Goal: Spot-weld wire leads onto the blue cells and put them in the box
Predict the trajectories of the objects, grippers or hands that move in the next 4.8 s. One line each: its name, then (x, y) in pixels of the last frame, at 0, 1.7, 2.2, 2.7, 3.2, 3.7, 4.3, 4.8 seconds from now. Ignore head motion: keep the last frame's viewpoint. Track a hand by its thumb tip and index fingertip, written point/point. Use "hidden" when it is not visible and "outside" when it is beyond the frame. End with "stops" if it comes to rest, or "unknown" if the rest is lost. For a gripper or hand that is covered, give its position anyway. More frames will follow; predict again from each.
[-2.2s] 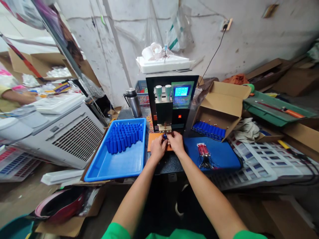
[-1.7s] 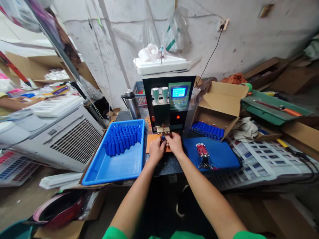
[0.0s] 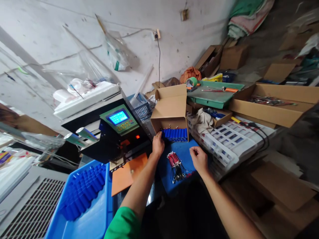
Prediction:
red and black wire lead: hidden hidden hidden hidden hidden (163, 163) (160, 164) (147, 169)
left hand: (160, 139)/(163, 132) (146, 197)/(148, 189) (145, 197)/(148, 190) (145, 197)/(148, 190) (147, 190)/(148, 183) (162, 163)/(162, 159) (159, 165)/(160, 162) (144, 165)/(145, 162)

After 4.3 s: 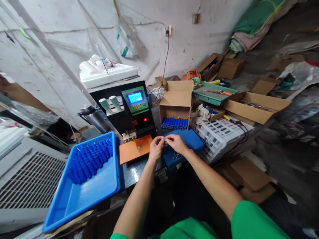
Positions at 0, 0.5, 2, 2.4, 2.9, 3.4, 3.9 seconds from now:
red and black wire lead: (165, 139) (156, 140) (138, 153) (138, 158) (140, 156) (140, 153) (146, 147)
left hand: (166, 138)/(164, 139) (154, 135)/(153, 136) (133, 159)/(136, 156) (135, 161)/(137, 163) (121, 170)/(122, 167) (113, 160)/(115, 152) (125, 152)/(122, 147)
right hand: (166, 139)/(164, 141) (166, 139)/(167, 141) (137, 152)/(139, 153) (136, 159)/(139, 160) (140, 157)/(143, 157) (140, 150)/(143, 152) (145, 144)/(147, 146)

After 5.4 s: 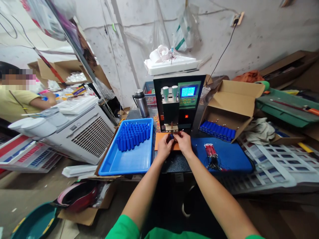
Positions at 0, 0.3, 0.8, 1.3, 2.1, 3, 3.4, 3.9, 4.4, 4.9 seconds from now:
red and black wire lead: (174, 135) (174, 135) (174, 134) (174, 135) (176, 138) (177, 142) (177, 139) (179, 138) (178, 137) (175, 137)
left hand: (174, 139)/(174, 134) (173, 139)/(174, 134) (173, 140)/(173, 134) (173, 140)/(174, 135) (174, 139)/(174, 134) (174, 145)/(175, 146) (174, 145)/(176, 140) (172, 142)/(172, 136) stops
right hand: (174, 134)/(173, 134) (174, 134)/(173, 134) (173, 134)/(173, 134) (173, 134)/(173, 135) (176, 138)/(178, 141) (175, 142)/(176, 143) (179, 137)/(179, 140) (180, 135)/(182, 138) (179, 134)/(181, 139) (178, 135)/(179, 139)

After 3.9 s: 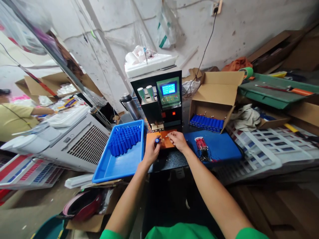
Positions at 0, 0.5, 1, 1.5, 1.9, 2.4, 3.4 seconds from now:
blue cylindrical cell: (158, 141) (158, 136) (158, 137) (161, 146) (159, 138) stops
red and black wire lead: (166, 137) (166, 135) (162, 136) (166, 146) (164, 137) (165, 133) hidden
left hand: (161, 142)/(161, 136) (163, 138)/(163, 136) (162, 140)/(163, 138) (164, 147)/(164, 145) (162, 140)/(163, 138) stops
right hand: (166, 134)/(169, 137) (166, 133)/(169, 137) (164, 135)/(167, 138) (165, 143)/(169, 145) (164, 134)/(167, 137) (165, 130)/(167, 134) (161, 131)/(163, 134)

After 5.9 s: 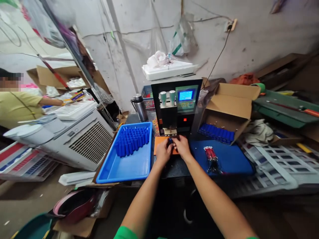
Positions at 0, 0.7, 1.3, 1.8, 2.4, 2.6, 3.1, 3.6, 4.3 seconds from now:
blue cylindrical cell: (170, 141) (170, 141) (170, 141) (169, 144) (169, 151) (172, 150) (173, 148) (172, 148) (173, 141)
left hand: (171, 144)/(171, 142) (172, 144)/(172, 140) (172, 143)/(172, 140) (170, 146)/(171, 144) (173, 152)/(172, 152) (173, 152)/(172, 151) (174, 152)/(173, 150) (173, 151)/(175, 147) (171, 143)/(172, 137)

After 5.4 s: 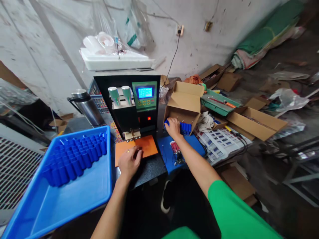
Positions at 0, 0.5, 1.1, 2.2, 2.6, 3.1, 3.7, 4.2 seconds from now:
red and black wire lead: hidden hidden hidden (147, 171) (143, 159) (144, 157) (147, 148) (146, 143)
blue cylindrical cell: hidden hidden hidden hidden hidden (75, 185) (133, 151) (136, 148)
left hand: (141, 151)/(140, 148) (141, 151)/(141, 148) (142, 153)/(142, 149) (144, 178)/(145, 181) (81, 188)/(81, 174) (81, 185)/(80, 180) (139, 151)/(137, 150) (140, 150)/(139, 147)
right hand: (167, 123)/(167, 120) (164, 147)/(164, 147) (165, 148)/(163, 149) (142, 177)/(146, 176) (145, 159)/(148, 160) (144, 157)/(147, 158) (145, 149)/(145, 152) (145, 143)/(146, 146)

